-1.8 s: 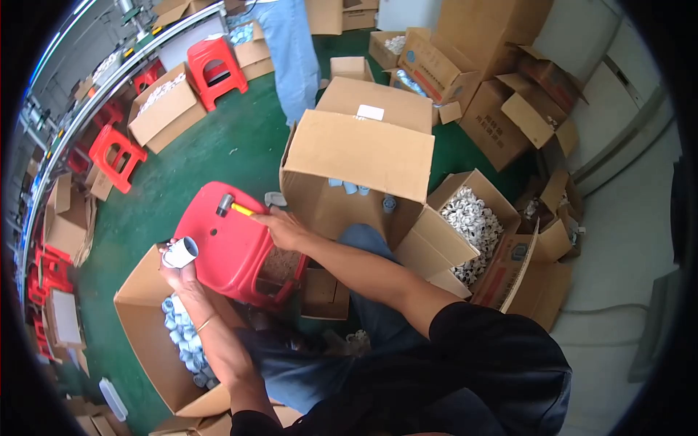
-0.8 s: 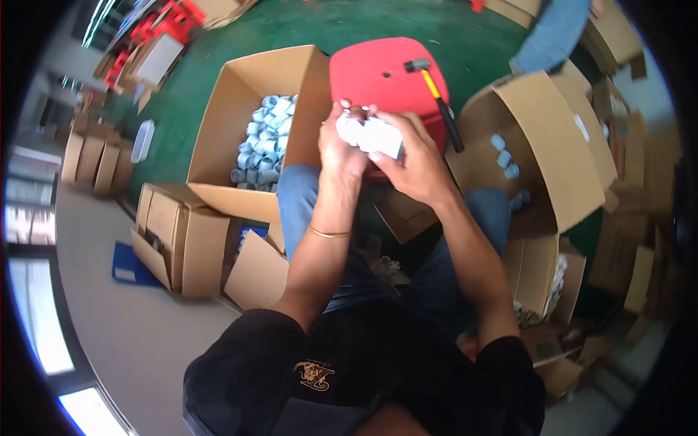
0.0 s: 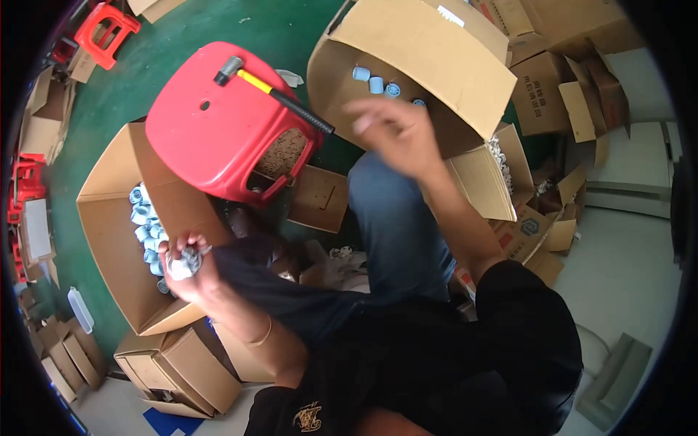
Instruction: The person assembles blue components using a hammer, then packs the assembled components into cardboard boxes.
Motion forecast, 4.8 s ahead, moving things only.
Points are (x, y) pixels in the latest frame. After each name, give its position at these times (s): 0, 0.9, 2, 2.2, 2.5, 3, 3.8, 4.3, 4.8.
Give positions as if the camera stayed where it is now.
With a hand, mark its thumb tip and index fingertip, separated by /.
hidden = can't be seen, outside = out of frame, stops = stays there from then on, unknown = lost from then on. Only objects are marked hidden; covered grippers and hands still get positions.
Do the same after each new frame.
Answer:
yellow and black hammer: (268, 89) (268, 89) (268, 89) (268, 89) (268, 82) (278, 64) (220, 47) (186, 42) (178, 52)
metal punch with white wrapping: (184, 264) (183, 274) (191, 248) (167, 234) (156, 94) (176, 90) (200, 76) (202, 99) (194, 85)
light blue cylindrical component: hidden (389, 139) (188, 107) (194, 100) stops
left hand: (165, 248)/(162, 251) (160, 257)/(158, 254) (164, 244)/(166, 241) (142, 225)/(143, 220) (129, 90)/(141, 81) (150, 83)/(163, 76) (197, 77)/(205, 76) (186, 85)/(192, 79) (190, 77)/(194, 75)
right hand: (362, 135)/(346, 121) (386, 147)/(394, 135) (227, 95)/(219, 49) (282, 96)/(283, 56) (289, 101)/(287, 77) (295, 98)/(293, 99) (267, 69)/(252, 46) (230, 60)/(217, 40) (218, 75)/(200, 49)

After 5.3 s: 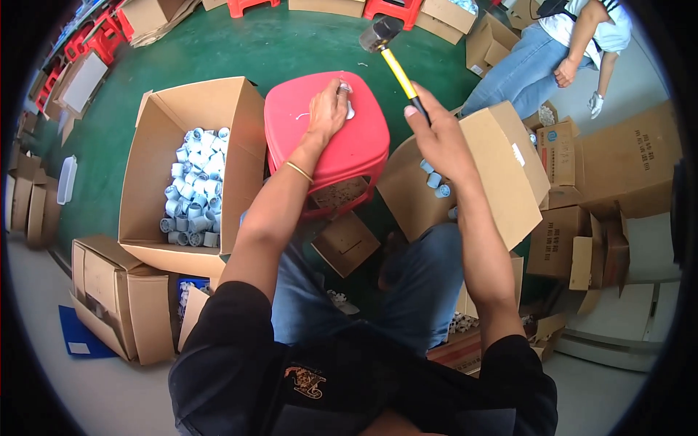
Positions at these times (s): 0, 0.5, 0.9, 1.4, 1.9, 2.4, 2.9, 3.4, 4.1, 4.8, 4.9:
yellow and black hammer: (406, 85) (392, 96) (404, 128) (364, 135) (395, 155) (358, 124) (358, 124) (358, 124) (358, 124) hidden hidden
metal punch with white wrapping: (346, 93) (347, 93) (311, 88) (188, 131) (111, 135) (281, 202) (284, 205) (258, 181) (257, 171) (265, 167) (266, 165)
light blue cylindrical component: (349, 111) (349, 111) (322, 106) (214, 128) hidden hidden hidden hidden hidden hidden hidden
light blue cylindrical component: (458, 213) (458, 213) (458, 213) (458, 213) (458, 213) (460, 226) (437, 217) (358, 139) (355, 139) (330, 110) (330, 110)
left hand: (342, 92)/(346, 92) (346, 93)/(348, 96) (302, 73)/(310, 75) (185, 106)/(183, 110) (99, 127)/(106, 127) (266, 173)/(274, 180) (267, 170)/(278, 176) (242, 153)/(255, 153) (241, 146)/(254, 145) stops
right hand: (411, 116)/(410, 95) (400, 129)/(396, 104) (406, 153)/(405, 128) (375, 166)/(370, 141) (405, 198)/(401, 176) (454, 225)/(458, 229) (433, 223)/(443, 210) (354, 154)/(367, 125) (348, 147)/(367, 125) (332, 115)/(339, 90) (331, 118)/(337, 90)

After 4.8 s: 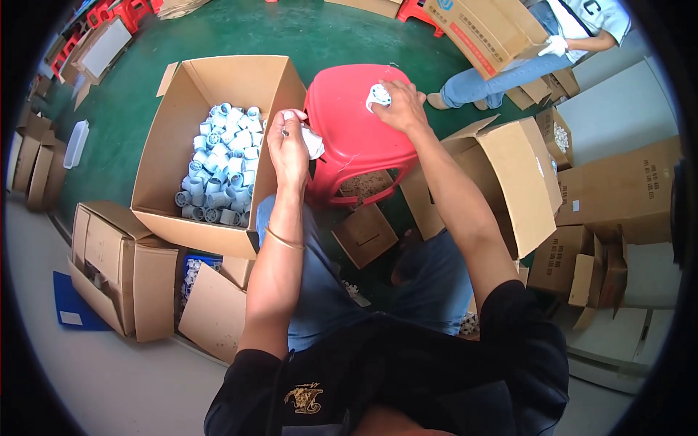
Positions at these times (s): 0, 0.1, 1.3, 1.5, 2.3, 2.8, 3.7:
yellow and black hammer: hidden hidden (469, 130) (464, 129) (454, 123) (434, 86) (433, 94)
metal punch with white wrapping: (310, 142) (311, 141) (361, 75) (365, 76) (376, 79) (390, 80) (387, 83)
light blue cylindrical component: (378, 97) (378, 98) (399, 98) stops
left hand: (290, 116)/(306, 119) (290, 115)/(305, 117) (353, 52)/(363, 57) (356, 51)/(366, 58) (382, 79)/(384, 85) (386, 83)/(388, 84) (387, 88)/(388, 89)
right hand: (374, 104)/(383, 81) (372, 107)/(381, 81) (443, 158)/(444, 142) (440, 158)/(441, 143) (440, 151)/(436, 142) (448, 113)/(444, 95) (448, 121)/(442, 98)

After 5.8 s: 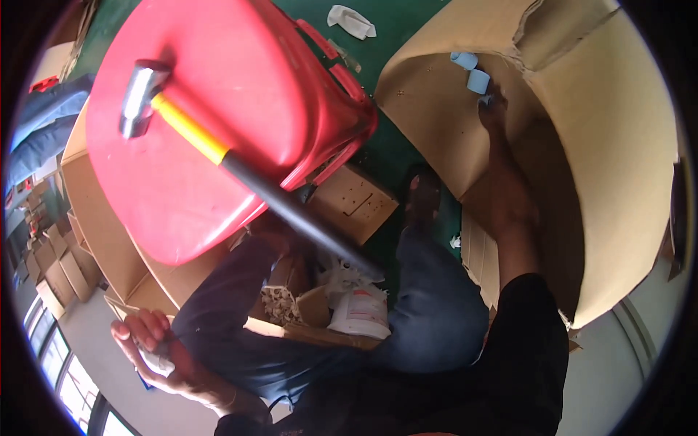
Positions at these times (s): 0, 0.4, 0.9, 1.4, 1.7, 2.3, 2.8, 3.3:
yellow and black hammer: (221, 156) (221, 156) (221, 156) (221, 156) (221, 156) (241, 47) (159, 35) (159, 35)
metal punch with white wrapping: (157, 361) (168, 322) (155, 264) (152, 252) (155, 248) (158, 249) (167, 277) (136, 273)
light blue cylindrical component: (485, 100) (502, 186) (397, 136) (479, 162) (444, 224) (382, 180) (190, 37) (200, 54)
left hand: (124, 332)/(127, 330) (132, 295)/(139, 294) (126, 251)/(129, 246) (121, 239)/(122, 233) (127, 236)/(131, 230) (127, 234)/(130, 230) (126, 257)/(134, 251) (102, 258)/(107, 250)
right hand: (481, 101)/(489, 87) (496, 214)/(528, 188) (356, 198)/(353, 127) (429, 201)/(474, 143) (400, 234)/(417, 211) (344, 157)/(353, 163) (173, 70)/(154, 3) (297, 93)/outside

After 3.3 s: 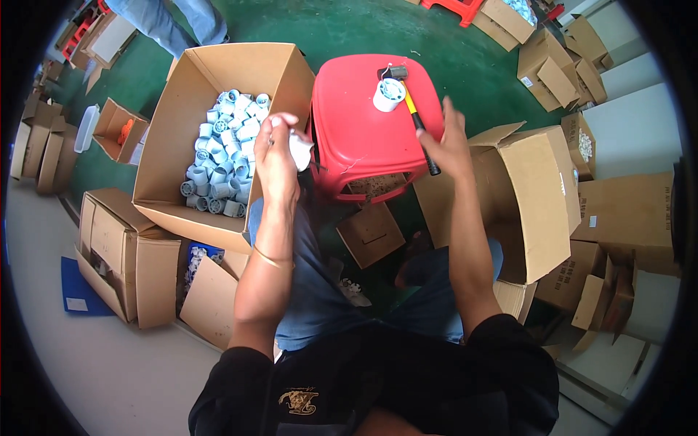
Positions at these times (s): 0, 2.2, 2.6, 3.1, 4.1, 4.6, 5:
yellow and black hammer: (413, 111) (459, 133) (441, 127) (419, 129) stops
metal punch with white wrapping: (299, 149) (262, 60) (127, 116) (309, 192) (361, 172) (349, 172) (338, 171)
light blue cylindrical component: (468, 184) (468, 184) (468, 184) (468, 182) (467, 178) (434, 163) (423, 110)
left hand: (276, 119)/(293, 119) (250, 39)/(259, 39) (112, 113)/(127, 107) (295, 160)/(301, 171) (356, 156)/(355, 158) (352, 148)/(352, 152) (339, 147)/(342, 153)
right hand: (421, 135)/(445, 102) (462, 165)/(465, 142) (452, 190)/(456, 160) (478, 200)/(483, 200) (464, 171)/(470, 149) (415, 154)/(440, 139) (408, 114)/(429, 83)

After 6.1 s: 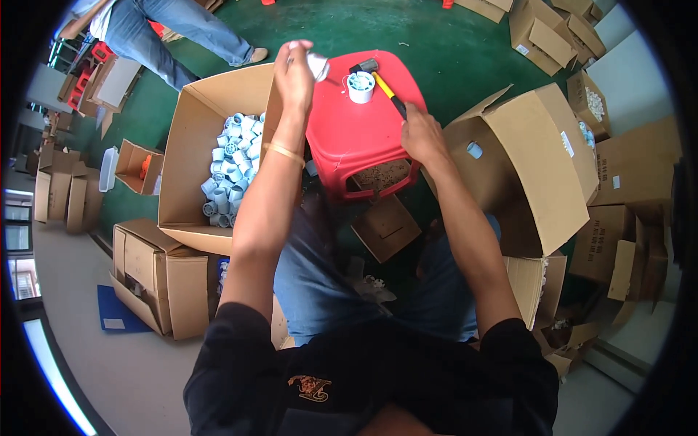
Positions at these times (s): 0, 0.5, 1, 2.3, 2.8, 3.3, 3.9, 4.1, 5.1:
yellow and black hammer: (390, 95) (464, 116) (434, 96) (418, 112) (408, 114) (408, 114) (408, 114) (408, 114) (475, 132)
metal punch with white wrapping: (316, 66) (354, 67) (377, 75) (173, 142) (314, 202) (325, 193) (322, 191) (323, 187) (365, 72)
light blue cylindrical component: (360, 87) (360, 87) (360, 87) (204, 145) hidden hidden hidden hidden hidden
light blue cylindrical component: (474, 150) (474, 150) (474, 150) (474, 150) (474, 150) (468, 177) (431, 117) (395, 100) (380, 102)
left hand: (296, 45)/(312, 48) (342, 42)/(353, 49) (379, 72)/(385, 76) (155, 136)/(164, 129) (293, 163)/(302, 173) (301, 167)/(313, 175) (310, 164)/(322, 164) (310, 158)/(321, 160) (349, 49)/(362, 50)
right hand: (407, 129)/(411, 108) (453, 151)/(449, 148) (453, 138)/(449, 114) (449, 145)/(446, 115) (467, 202)/(475, 194) (464, 179)/(471, 169) (429, 133)/(434, 101) (396, 110)/(402, 79) (462, 168)/(461, 156)

